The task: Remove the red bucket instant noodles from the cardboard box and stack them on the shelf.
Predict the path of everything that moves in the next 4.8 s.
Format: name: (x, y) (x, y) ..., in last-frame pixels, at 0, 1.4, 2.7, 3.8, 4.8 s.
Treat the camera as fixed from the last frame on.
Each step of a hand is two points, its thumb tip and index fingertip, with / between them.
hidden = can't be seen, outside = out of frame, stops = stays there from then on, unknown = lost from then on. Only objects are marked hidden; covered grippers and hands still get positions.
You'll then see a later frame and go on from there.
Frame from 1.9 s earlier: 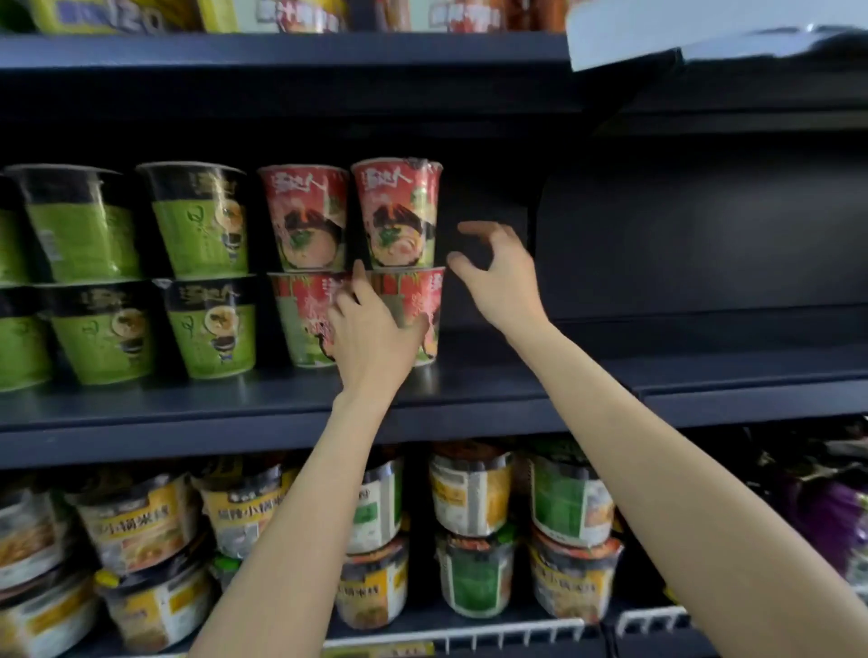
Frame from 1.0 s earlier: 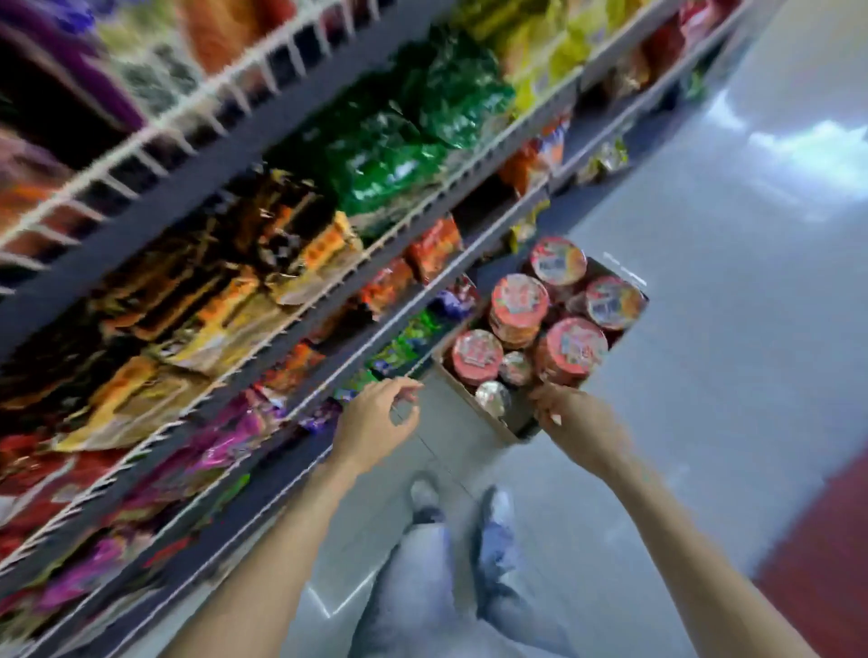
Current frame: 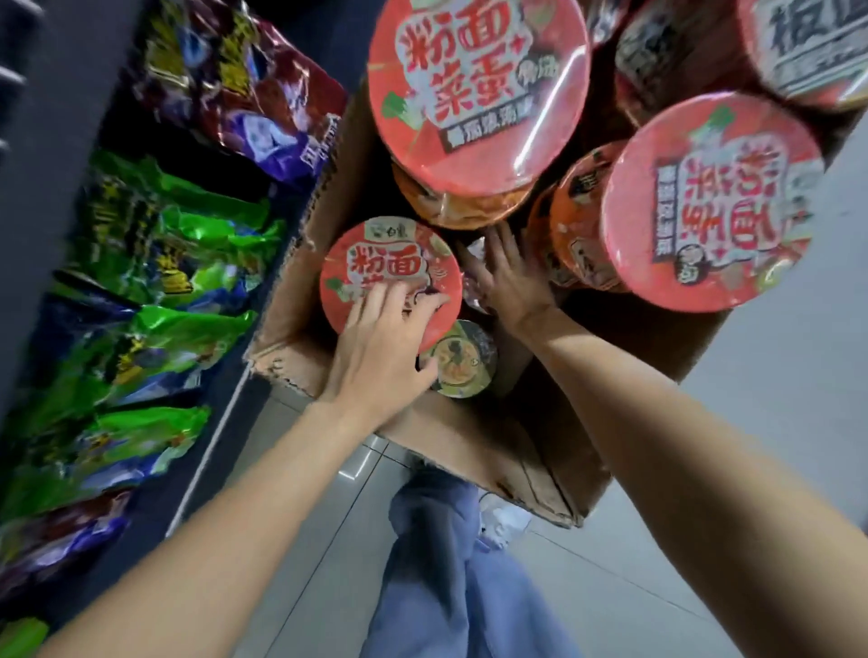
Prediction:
small green noodle cup: (458, 358) (561, 534) hidden hidden hidden
small red and green noodle cup: (486, 275) outside hidden hidden hidden
left hand: (431, 357)/(435, 296) (620, 573)/(470, 361) unknown
right hand: (487, 288)/(467, 236) outside unknown

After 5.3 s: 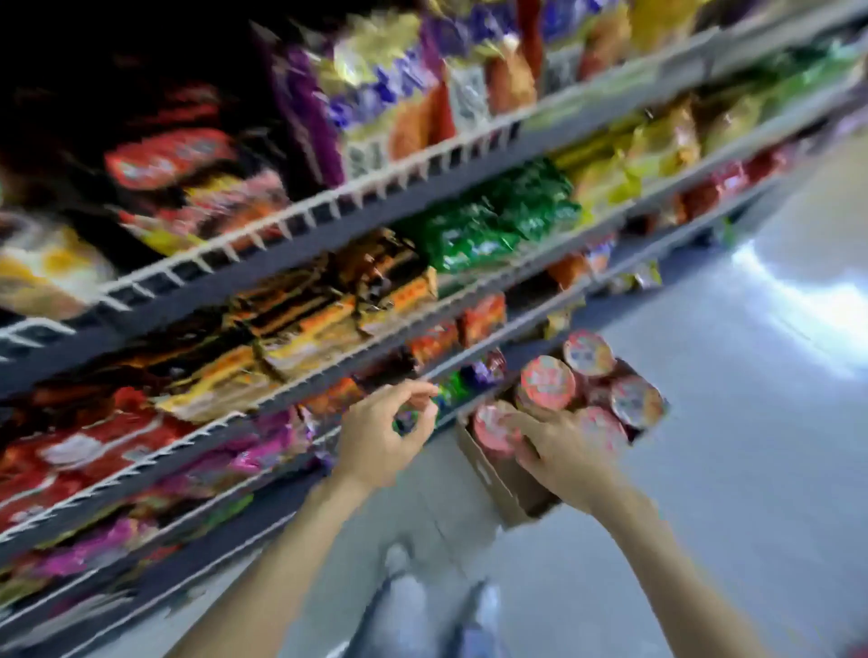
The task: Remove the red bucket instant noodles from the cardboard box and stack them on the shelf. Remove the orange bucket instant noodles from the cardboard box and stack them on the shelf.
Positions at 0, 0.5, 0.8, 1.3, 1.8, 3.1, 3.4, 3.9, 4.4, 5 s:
coral-red tomato noodle bucket: (547, 383) (547, 383) (547, 383) (552, 383) (544, 391) (591, 364) (670, 266) outside hidden outside
coral-red tomato noodle bucket: (601, 430) (601, 430) (601, 430) (596, 442) (588, 437) (618, 300) (705, 171) outside hidden outside
left hand: (431, 405)/(440, 394) (517, 414)/(521, 408) (543, 393)/(542, 390) (549, 395)/(530, 400) (538, 401)/(522, 403) (568, 355)/(556, 339) (651, 231)/(638, 213) outside unknown
right hand: (513, 440)/(502, 434) (616, 485)/(624, 467) (619, 435)/(635, 432) (603, 444)/(624, 445) (599, 437)/(612, 431) (636, 366)/(644, 312) (711, 245)/(717, 188) outside unknown

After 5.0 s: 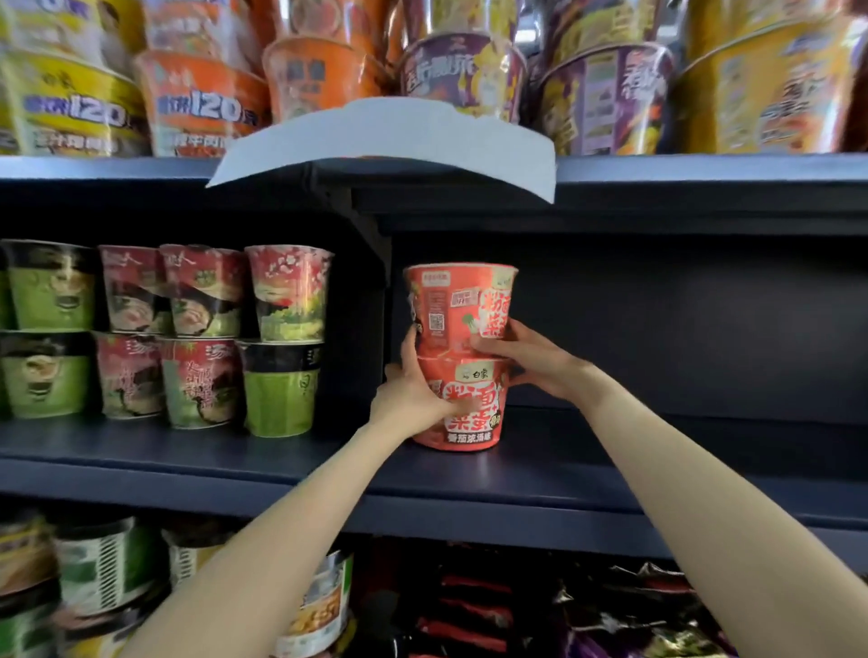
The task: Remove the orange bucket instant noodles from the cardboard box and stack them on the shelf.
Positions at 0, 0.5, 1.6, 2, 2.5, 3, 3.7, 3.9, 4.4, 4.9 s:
coral-red tomato noodle bucket: (461, 402) (426, 385) hidden hidden hidden hidden hidden hidden hidden hidden
coral-red tomato noodle bucket: (460, 309) (426, 308) hidden hidden hidden hidden hidden hidden hidden hidden
left hand: (485, 404)/(415, 323) (436, 379)/(386, 330) unknown
right hand: (467, 344)/(472, 327) (445, 341)/(473, 326) unknown

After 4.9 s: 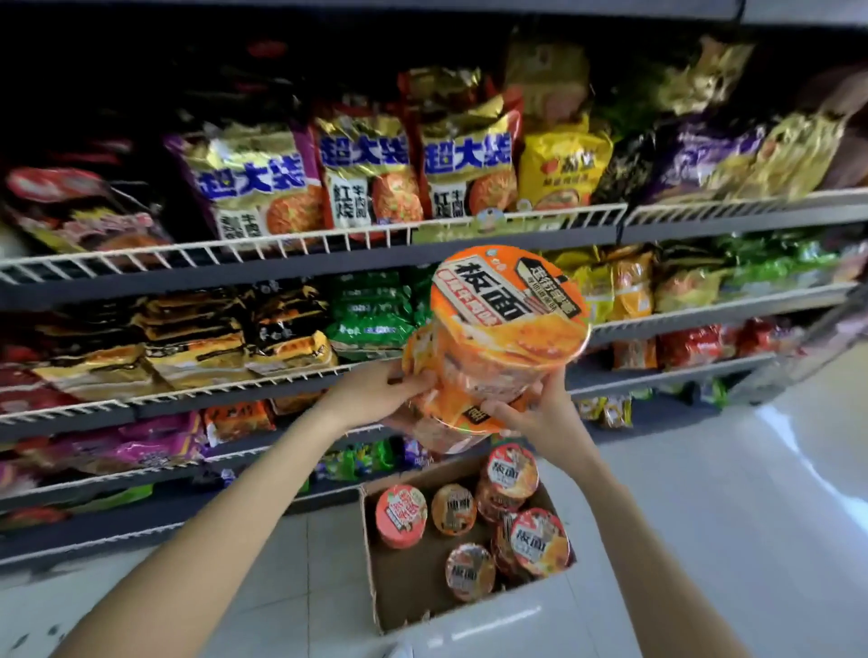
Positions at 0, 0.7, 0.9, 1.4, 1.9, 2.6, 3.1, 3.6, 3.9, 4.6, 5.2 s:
orange noodle bucket: (448, 400) outside outside outside outside outside stops
orange noodle bucket: (505, 326) outside outside outside outside outside stops
red beef noodle bucket: (510, 473) (510, 473) (510, 473) (510, 473) (510, 473) (510, 473) (510, 473) (510, 473) (510, 473) (502, 474) (473, 502)
right hand: (483, 402)/(526, 337) outside outside outside outside outside (550, 386)/(539, 377) (582, 551)/(588, 537) (556, 538)/(572, 538) (535, 554)/(541, 529) (537, 542)/(550, 530)

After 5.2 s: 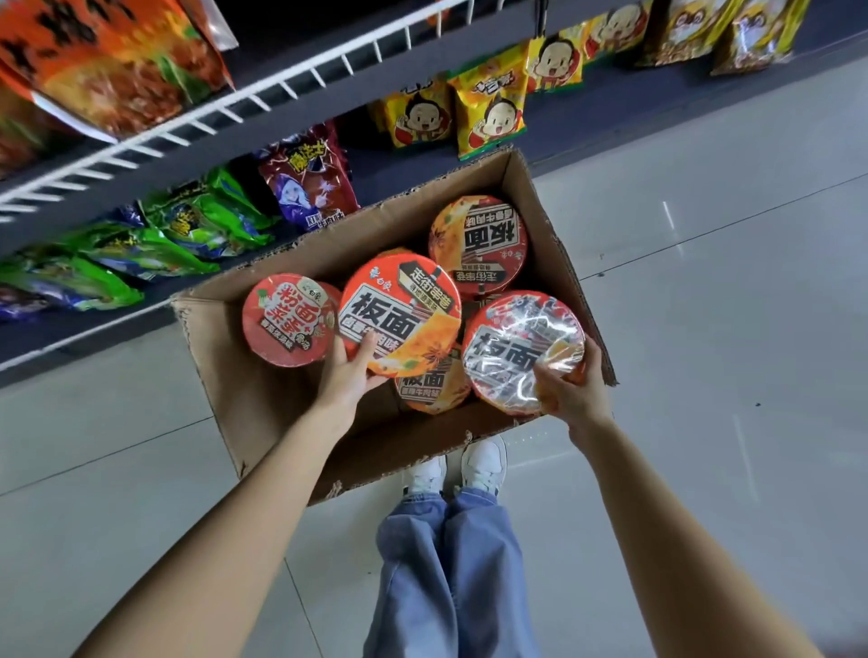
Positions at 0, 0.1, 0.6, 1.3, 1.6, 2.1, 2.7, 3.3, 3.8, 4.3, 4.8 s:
red beef noodle bucket: (399, 313) (406, 321) (375, 336) hidden hidden hidden hidden hidden hidden hidden hidden
red beef noodle bucket: (523, 351) (523, 352) (626, 420) hidden hidden hidden hidden hidden hidden hidden hidden
left hand: (376, 334)/(356, 319) (381, 339)/(365, 325) (342, 350)/(325, 311) unknown
right hand: (537, 371)/(566, 338) (536, 370)/(564, 341) (687, 455)/(753, 321) unknown

